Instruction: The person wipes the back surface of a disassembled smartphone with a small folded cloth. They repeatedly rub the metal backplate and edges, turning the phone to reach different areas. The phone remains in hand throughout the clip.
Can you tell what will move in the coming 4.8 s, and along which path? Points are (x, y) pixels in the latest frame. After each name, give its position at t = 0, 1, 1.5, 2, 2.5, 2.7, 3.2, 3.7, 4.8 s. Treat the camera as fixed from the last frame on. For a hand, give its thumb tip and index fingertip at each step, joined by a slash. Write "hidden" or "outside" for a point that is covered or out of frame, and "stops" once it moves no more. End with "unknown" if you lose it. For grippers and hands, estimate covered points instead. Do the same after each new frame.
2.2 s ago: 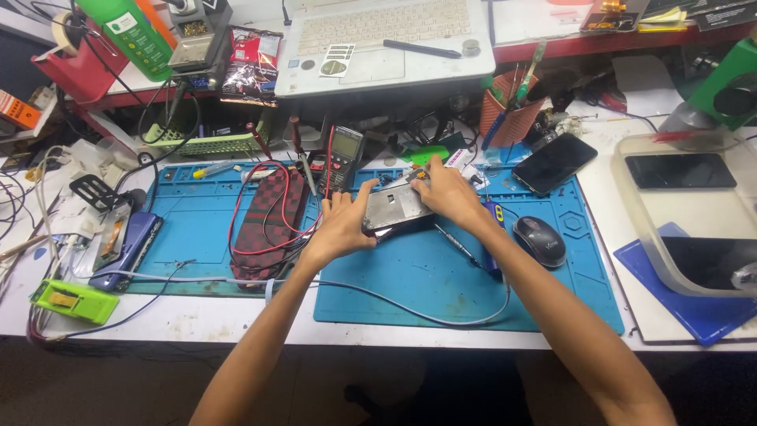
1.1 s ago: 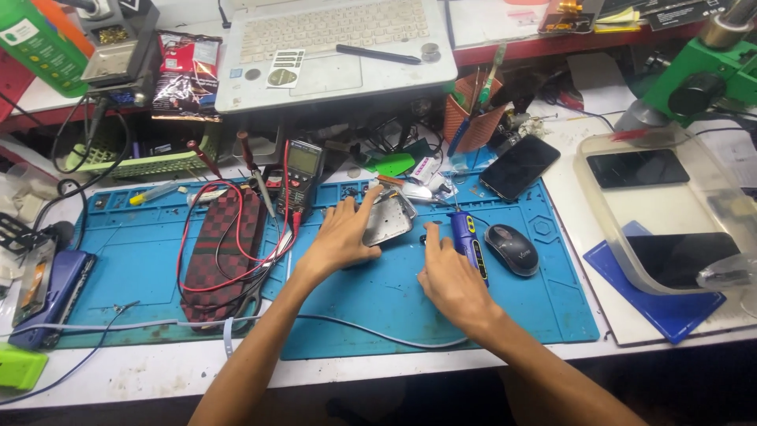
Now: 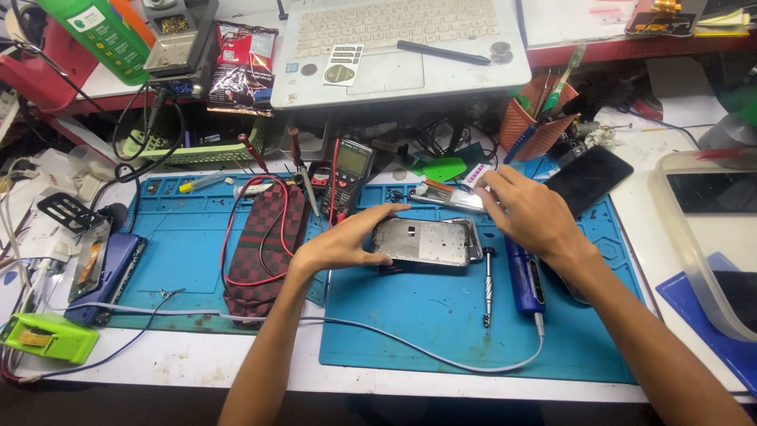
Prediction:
smartphone body with exposed grey metal plate: (421, 241) (436, 196) (435, 201) (441, 239) (447, 265) (449, 267) (450, 264) (448, 261) (401, 213)
left hand: (392, 266)/(409, 203) (398, 209)/(402, 194) (369, 187)/(403, 184) (418, 239)/(432, 210) (420, 250)/(444, 237) (418, 254)/(440, 240) (420, 251)/(442, 236) (406, 234)/(435, 231) (404, 203)/(410, 188)
right hand: (484, 193)/(483, 188) (479, 209)/(473, 187) (478, 210)/(472, 203) (488, 226)/(484, 228) (486, 231)/(487, 233) (485, 232)/(487, 233) (484, 226)/(485, 226) (484, 226)/(484, 224) (508, 182)/(497, 180)

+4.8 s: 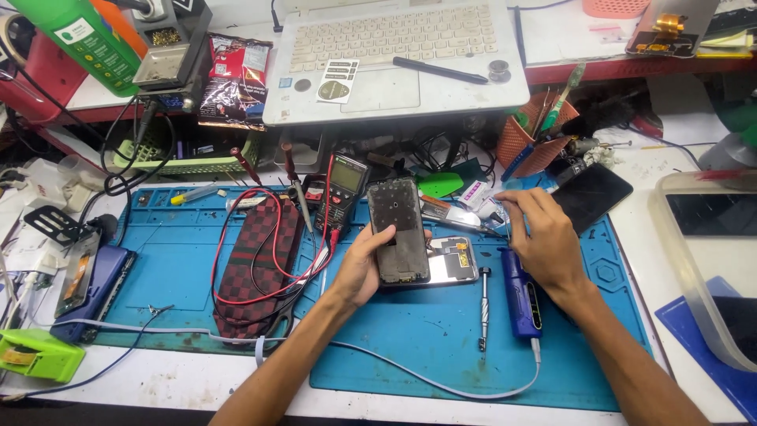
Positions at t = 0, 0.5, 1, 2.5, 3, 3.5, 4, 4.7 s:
smartphone body with exposed grey metal plate: (397, 232) (402, 232) (415, 243) (425, 266) stops
small white and purple glue tube: (475, 194) (475, 194) (502, 184) (449, 237) (442, 237) (442, 244) stops
left hand: (400, 223)/(407, 206) (400, 244)/(401, 217) (409, 243)/(416, 220) (446, 241)/(450, 225) (435, 232)/(441, 213) (441, 236)/(448, 215) (437, 239)/(446, 224) (431, 230)/(442, 217)
right hand: (507, 202)/(496, 200) (498, 200)/(483, 186) (517, 188)/(523, 186) (453, 253)/(447, 227) (448, 262)/(435, 232) (452, 258)/(435, 237) (460, 272)/(445, 258) (444, 273)/(432, 250)

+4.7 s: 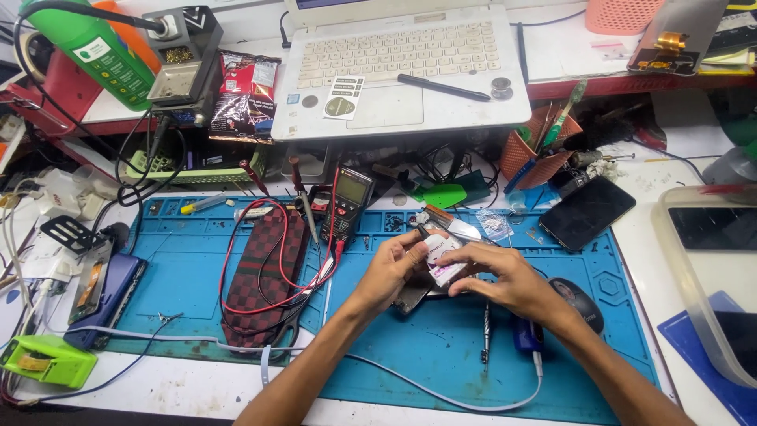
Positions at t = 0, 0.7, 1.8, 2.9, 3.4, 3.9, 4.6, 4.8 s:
smartphone body with exposed grey metal plate: (421, 278) (419, 270) (419, 270) (419, 270) (419, 270) (430, 267) (439, 260) (441, 256)
small white and purple glue tube: (444, 262) (471, 237) (446, 253) (497, 227) (489, 224) (486, 226) (481, 227) (480, 228)
left hand: (433, 244)/(444, 230) (417, 230)/(424, 212) (429, 241)/(421, 270) (400, 220)/(398, 247) (386, 244)/(388, 229) (438, 271)/(422, 225) (437, 262)/(433, 221) (433, 254)/(431, 229)
right hand: (445, 287)/(434, 264) (466, 256)/(469, 215) (459, 269)/(442, 250) (504, 233)/(496, 215) (486, 236)/(490, 214) (485, 239)/(487, 216) (478, 236)/(469, 217) (477, 240)/(469, 221)

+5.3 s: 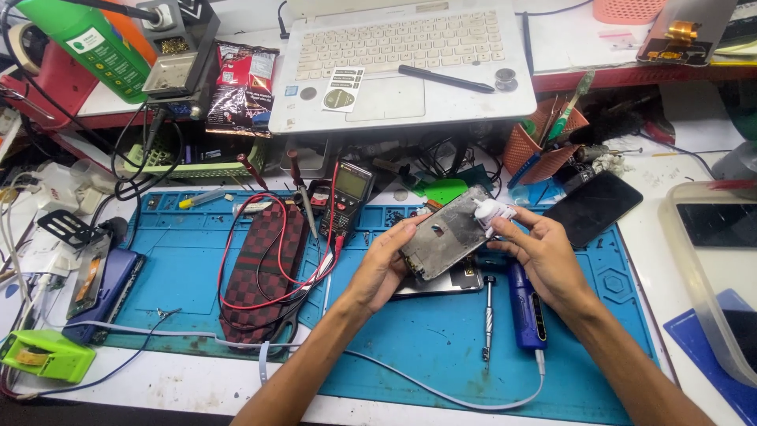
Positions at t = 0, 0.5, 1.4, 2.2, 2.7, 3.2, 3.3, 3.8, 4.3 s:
smartphone body with exposed grey metal plate: (447, 234) (439, 226) (472, 254) (480, 263) stops
small white and purple glue tube: (492, 213) (489, 215) (460, 252) (454, 259) (453, 259) (450, 261) (451, 260) (451, 261) (457, 259)
left hand: (413, 228)/(428, 216) (445, 268)/(404, 187) (465, 297)/(443, 226) (467, 307)/(453, 243) stops
right hand: (491, 220)/(485, 207) (501, 216)/(485, 211) (453, 267)/(452, 238) (453, 277)/(456, 244) (453, 277)/(455, 241) (450, 282)/(453, 247) (451, 279)/(454, 245) stops

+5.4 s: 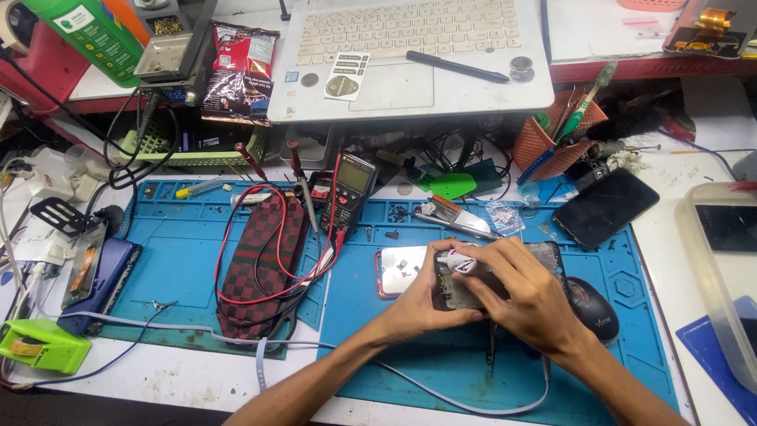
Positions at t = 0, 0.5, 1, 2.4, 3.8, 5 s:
right hand: (462, 281)/(459, 245) (464, 282)/(460, 249) (465, 283)/(458, 254) (468, 284)/(459, 257) (468, 282)/(461, 257) (470, 285)/(458, 263)

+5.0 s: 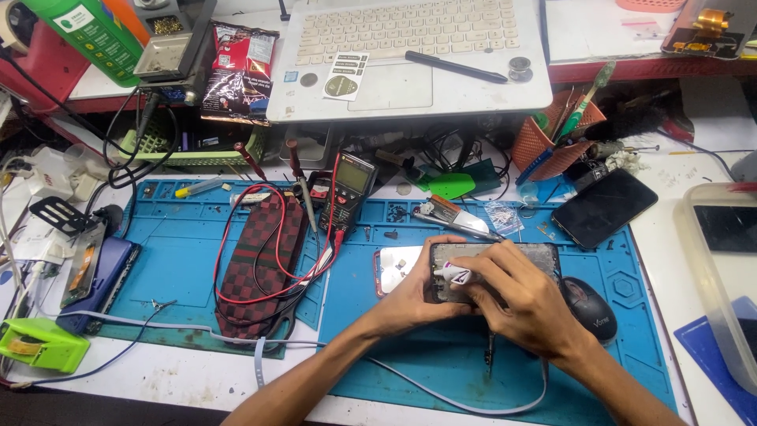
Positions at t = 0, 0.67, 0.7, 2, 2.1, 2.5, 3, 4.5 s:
smartphone body with exposed grey metal plate: (494, 273) (494, 273) (494, 273) (489, 269) (488, 269) (489, 269) (489, 268) (477, 256)
small white and purple glue tube: (454, 275) (453, 276) (453, 276) (453, 281) (453, 281) (452, 283) (452, 283) (520, 211)
left hand: (465, 310)/(465, 244) (465, 309)/(464, 241) (465, 309)/(463, 241) (461, 303)/(459, 238) (461, 304)/(459, 239) (458, 304)/(458, 237) (458, 303)/(458, 238) (459, 303)/(450, 222)
right hand: (469, 285)/(456, 263) (468, 288)/(454, 265) (467, 288)/(453, 265) (467, 293)/(454, 268) (466, 292)/(453, 268) (467, 295)/(452, 270) (467, 296)/(451, 270) (513, 229)/(524, 196)

